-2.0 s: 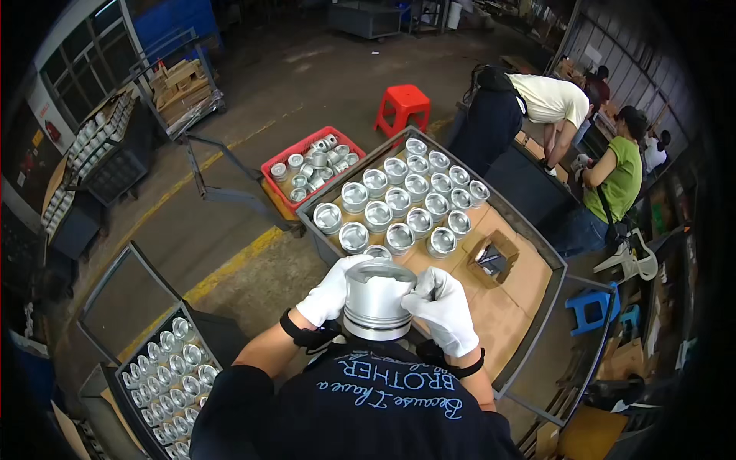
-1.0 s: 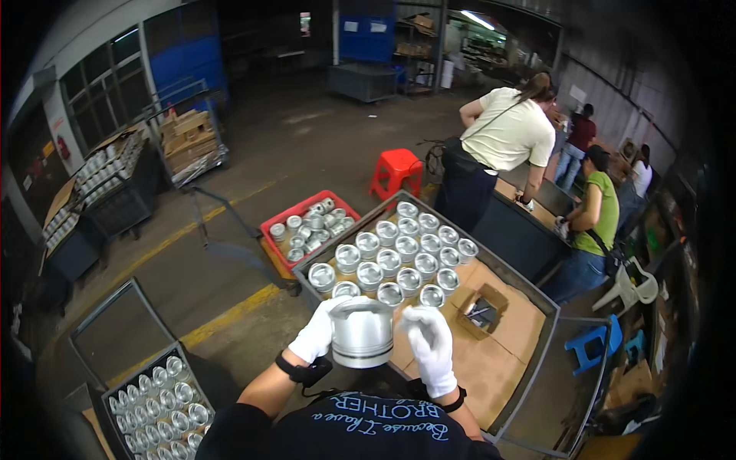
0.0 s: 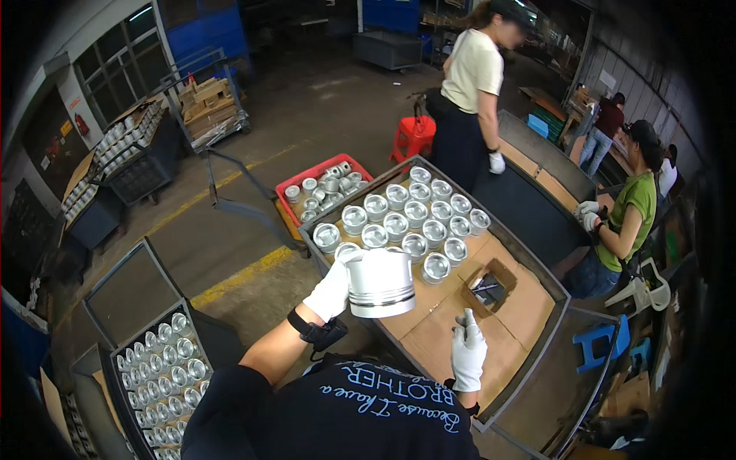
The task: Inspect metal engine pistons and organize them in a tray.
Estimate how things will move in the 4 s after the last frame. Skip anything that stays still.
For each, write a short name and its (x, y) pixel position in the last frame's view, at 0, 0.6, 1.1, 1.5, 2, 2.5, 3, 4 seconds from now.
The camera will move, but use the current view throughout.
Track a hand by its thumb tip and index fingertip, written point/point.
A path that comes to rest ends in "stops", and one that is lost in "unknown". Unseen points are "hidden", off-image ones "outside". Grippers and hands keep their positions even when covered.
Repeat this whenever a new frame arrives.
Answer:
silver metal piston: (381, 283) (366, 288) (303, 313) (318, 313) (319, 307) (316, 256) (329, 243) (392, 254)
small thin metal tool: (466, 317) (474, 337) hidden hidden hidden hidden hidden hidden
dark gray sandpaper piece: hidden hidden hidden hidden (488, 285) (513, 303) (492, 293) (434, 278)
left hand: (359, 255)/(375, 253) (361, 270)/(367, 270) (291, 282)/(304, 275) (311, 244)/(323, 240) (293, 292)/(306, 285) (311, 243)/(316, 238) (323, 230)/(334, 227) (369, 225)/(389, 220)
right hand: (460, 331)/(467, 312) (470, 342)/(472, 335) (475, 298)/(472, 297) (490, 289)/(488, 287) (493, 288)/(491, 285) (518, 304)/(527, 303) (508, 290)/(508, 276) (412, 278)/(431, 267)

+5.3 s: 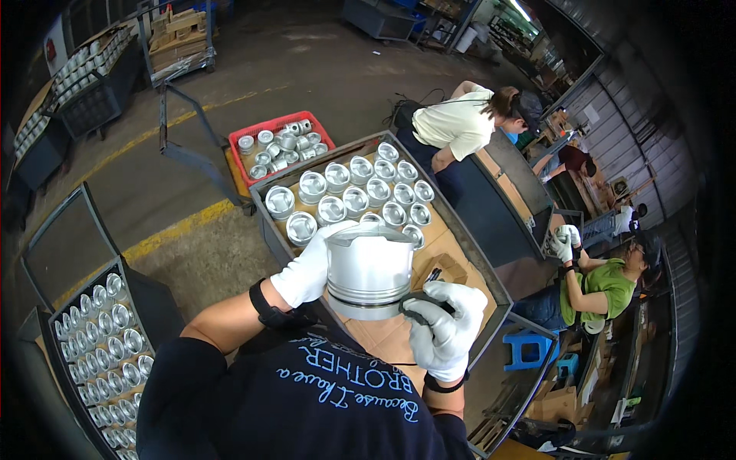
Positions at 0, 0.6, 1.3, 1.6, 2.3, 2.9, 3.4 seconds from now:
silver metal piston: (369, 274) (376, 267) (378, 259) (375, 255) (374, 255) (340, 246) (292, 246)
dark gray sandpaper piece: (423, 306) (423, 307) (408, 289) (401, 284) (442, 282) (477, 288) (460, 282)
left hand: (353, 235)/(371, 232) (355, 231)/(372, 227) (350, 225)/(370, 219) (347, 224)/(365, 221) (341, 223)/(359, 218) (327, 214)/(342, 209) (299, 227)/(320, 220)
right hand: (418, 317)/(412, 307) (415, 316)/(413, 307) (405, 306)/(395, 292) (401, 301)/(391, 286) (441, 295)/(437, 283) (466, 298)/(473, 286) (463, 288)/(470, 279)

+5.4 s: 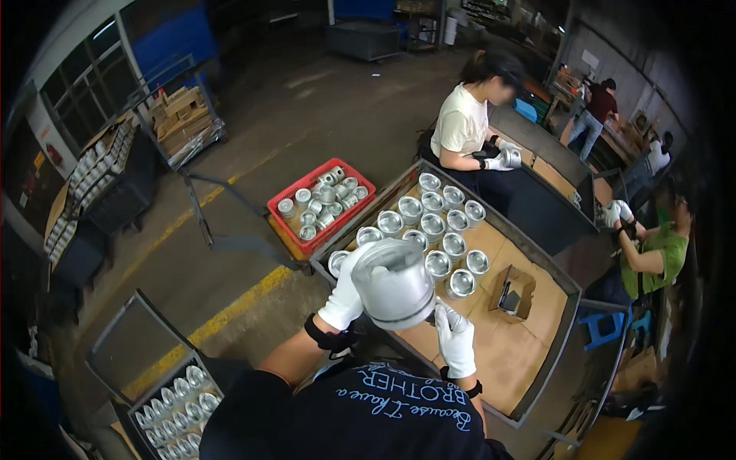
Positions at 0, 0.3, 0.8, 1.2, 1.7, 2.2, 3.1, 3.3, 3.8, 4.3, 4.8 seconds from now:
silver metal piston: (393, 284) (385, 277) (423, 278) (443, 286) (468, 288) (449, 291) (427, 274) (444, 277) (459, 313) (511, 310) (534, 285)
small cardboard tool box: (512, 293) (512, 293) (512, 293) (512, 293) (512, 293) (512, 293) (531, 354) stops
left hand: (390, 266)/(395, 252) (386, 264)/(387, 243) (422, 283)/(436, 264) (421, 276)/(444, 285) (435, 278)/(445, 300) (434, 286)/(451, 304) (403, 276)/(424, 283) (426, 268)/(443, 276) (444, 310)/(454, 314) (369, 314)/(375, 320) (313, 357)/(323, 359)
right hand: (439, 312)/(438, 303) (424, 314)/(422, 301) (464, 298)/(466, 274) (467, 256)/(452, 252) (479, 272)/(466, 266) (479, 288)/(479, 286) (518, 364)/(521, 359) (504, 329)/(506, 326) (476, 288)/(461, 285) (505, 301)/(504, 301) (511, 292)/(516, 285)

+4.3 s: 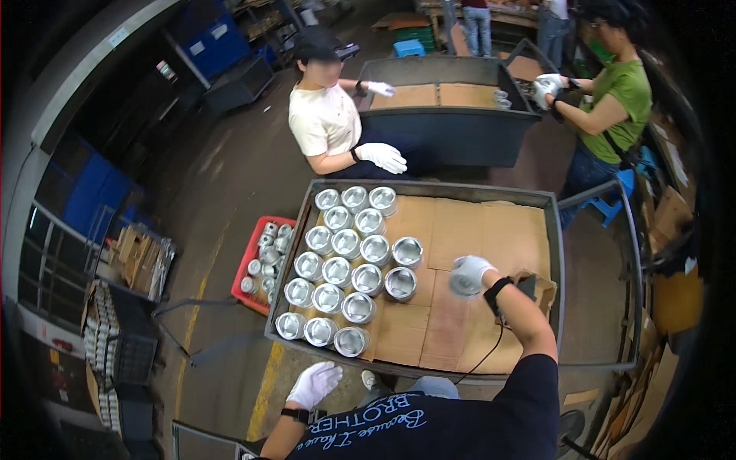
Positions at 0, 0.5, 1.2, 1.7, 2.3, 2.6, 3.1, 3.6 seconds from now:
silver metal piston: (465, 282) (486, 231) stops
silver metal piston: (400, 283) (400, 283) (407, 305) (368, 365) (284, 411) (305, 406) (371, 365) (353, 378)
left hand: (320, 365)/(332, 365) (298, 419)/(307, 417) (329, 399)/(330, 395) (333, 385)/(333, 361) (264, 407)/(285, 380) (326, 426)/(282, 393) (340, 406)/(325, 384) (344, 429)/(311, 392)
right hand: (454, 276)/(456, 273) (466, 252)/(468, 241) (393, 298)/(403, 300) (393, 325)/(364, 333) (295, 417)/(305, 411) (329, 365)/(307, 364) (381, 320)/(358, 330) (363, 324)/(326, 344)

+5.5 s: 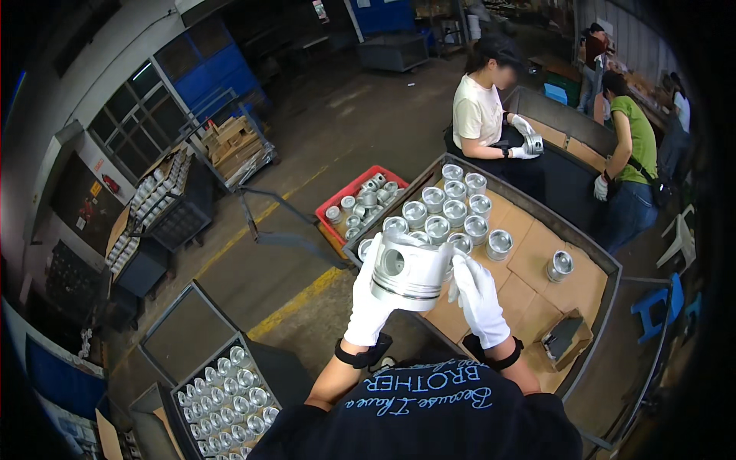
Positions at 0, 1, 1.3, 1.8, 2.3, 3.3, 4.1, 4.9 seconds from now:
silver metal piston: (409, 274) (427, 272) (410, 258) (424, 265) (429, 274) (360, 269) (467, 266) (465, 230)
left hand: (411, 279)/(378, 237) (401, 282)/(436, 279) (399, 286)/(414, 255) (418, 284)/(399, 239) (380, 248)/(419, 243) (323, 243)/(352, 228) (376, 249)/(415, 230) (453, 267)/(468, 227)
right hand: (453, 268)/(449, 258) (447, 250)/(433, 237) (461, 249)/(450, 238) (468, 251)/(446, 254) (464, 262)/(454, 236) (444, 286)/(453, 255) (514, 238)/(484, 229) (518, 208)/(483, 225)

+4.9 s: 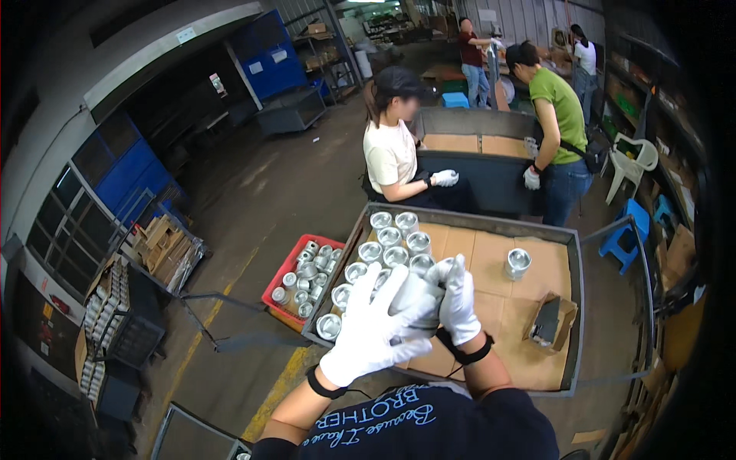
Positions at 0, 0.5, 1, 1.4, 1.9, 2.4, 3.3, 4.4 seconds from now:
silver metal piston: (416, 301) (468, 316) (512, 298) (512, 291) stops
silver metal piston: (388, 349) (388, 349) (388, 349) (388, 349) (391, 354) (463, 349) (462, 323) (440, 340)
left hand: (418, 338)/(418, 297) (354, 359)/(348, 348) (337, 407)/(322, 399) (341, 413)/(327, 406) (303, 435)/(294, 424) (305, 421)/(301, 408) (421, 378)/(413, 342) (421, 385)/(406, 350)
right hand: (462, 260)/(432, 286) (460, 304)/(465, 310) (506, 301)/(507, 303) (440, 337)/(436, 327) (379, 358)/(379, 355) (451, 351)/(456, 348) (490, 286)/(460, 292) (463, 306)/(442, 306)

